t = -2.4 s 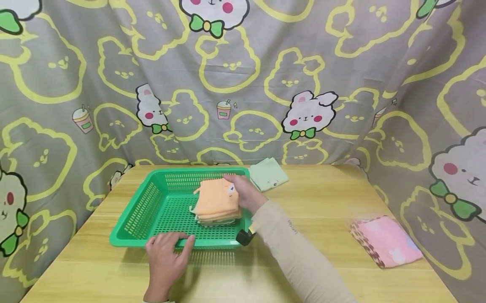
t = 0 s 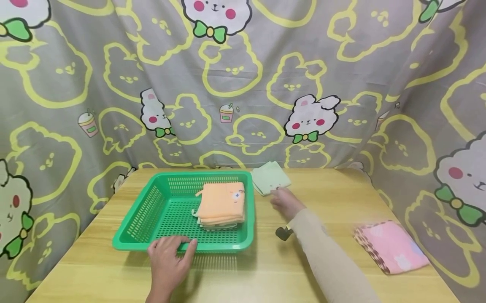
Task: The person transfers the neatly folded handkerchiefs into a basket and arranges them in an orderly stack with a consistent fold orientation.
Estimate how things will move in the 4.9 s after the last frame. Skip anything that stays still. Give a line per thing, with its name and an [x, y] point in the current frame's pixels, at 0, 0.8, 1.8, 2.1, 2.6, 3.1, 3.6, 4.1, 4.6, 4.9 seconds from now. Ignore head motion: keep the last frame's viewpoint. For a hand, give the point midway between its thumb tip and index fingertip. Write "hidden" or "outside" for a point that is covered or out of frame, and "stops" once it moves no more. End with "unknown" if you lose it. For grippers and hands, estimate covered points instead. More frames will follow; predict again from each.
light green folded handkerchief: [270, 178] [270, 178] [272, 178] [273, 181] [278, 188] [284, 194] [288, 195] stops
right hand: [274, 194] [274, 190] [273, 193] [279, 194] [289, 199] [305, 204] [304, 199] [302, 193] [298, 187] [297, 183]

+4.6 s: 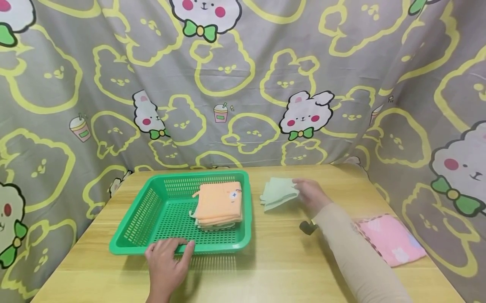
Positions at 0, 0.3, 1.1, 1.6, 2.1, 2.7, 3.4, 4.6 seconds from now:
light green folded handkerchief: [280, 193] [281, 191] [277, 181] [276, 177] [272, 173] [265, 169] [253, 167] [235, 175]
right hand: [295, 185] [294, 180] [287, 170] [285, 166] [281, 162] [275, 157] [263, 156] [243, 164]

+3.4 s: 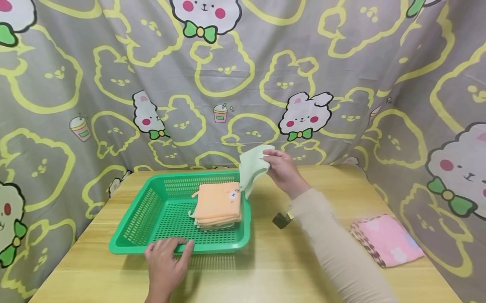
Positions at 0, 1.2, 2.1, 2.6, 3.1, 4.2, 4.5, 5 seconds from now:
light green folded handkerchief: [253, 167] [235, 175] [220, 176] [212, 189] [213, 195] [216, 196] stops
right hand: [262, 156] [243, 164] [225, 171] [221, 186] [223, 189] [228, 178] [230, 176] [245, 172]

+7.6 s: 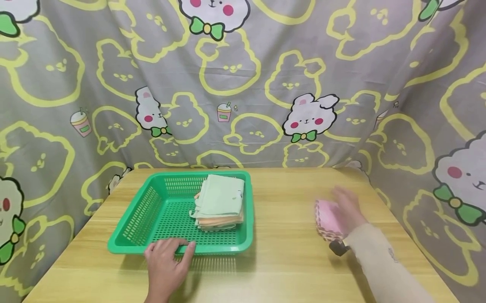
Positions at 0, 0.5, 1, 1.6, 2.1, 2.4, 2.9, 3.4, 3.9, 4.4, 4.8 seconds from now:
pink handkerchief with checkered trim: [331, 218] [340, 219] [331, 219] [321, 216] [320, 216] [318, 217] [316, 216] [314, 215] [314, 213] [314, 210] [314, 208]
right hand: [337, 189] [349, 201] [349, 208] [346, 213] [339, 211] [335, 209] [335, 206] [331, 206] unknown

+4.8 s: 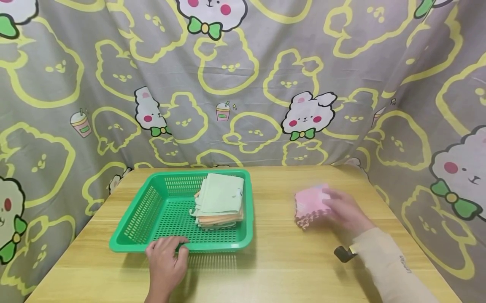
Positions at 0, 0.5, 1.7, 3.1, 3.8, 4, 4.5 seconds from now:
pink handkerchief with checkered trim: [313, 205] [311, 201] [299, 186] [279, 169] [268, 167] [264, 167] [253, 167]
right hand: [325, 196] [322, 189] [309, 176] [288, 158] [276, 156] [272, 155] [262, 155]

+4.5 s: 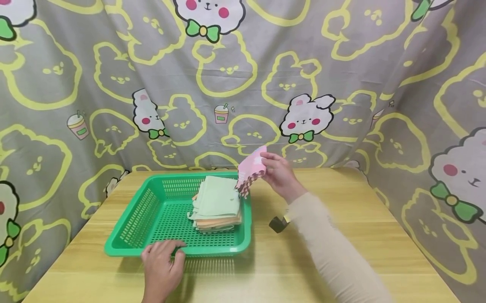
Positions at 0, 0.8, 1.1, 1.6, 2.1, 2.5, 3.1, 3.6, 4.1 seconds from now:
pink handkerchief with checkered trim: [251, 169] [233, 173] [230, 175] [219, 178] [214, 189] [218, 192] stops
right hand: [261, 157] [244, 163] [239, 166] [229, 170] [224, 183] [225, 181] [225, 179] [231, 179] unknown

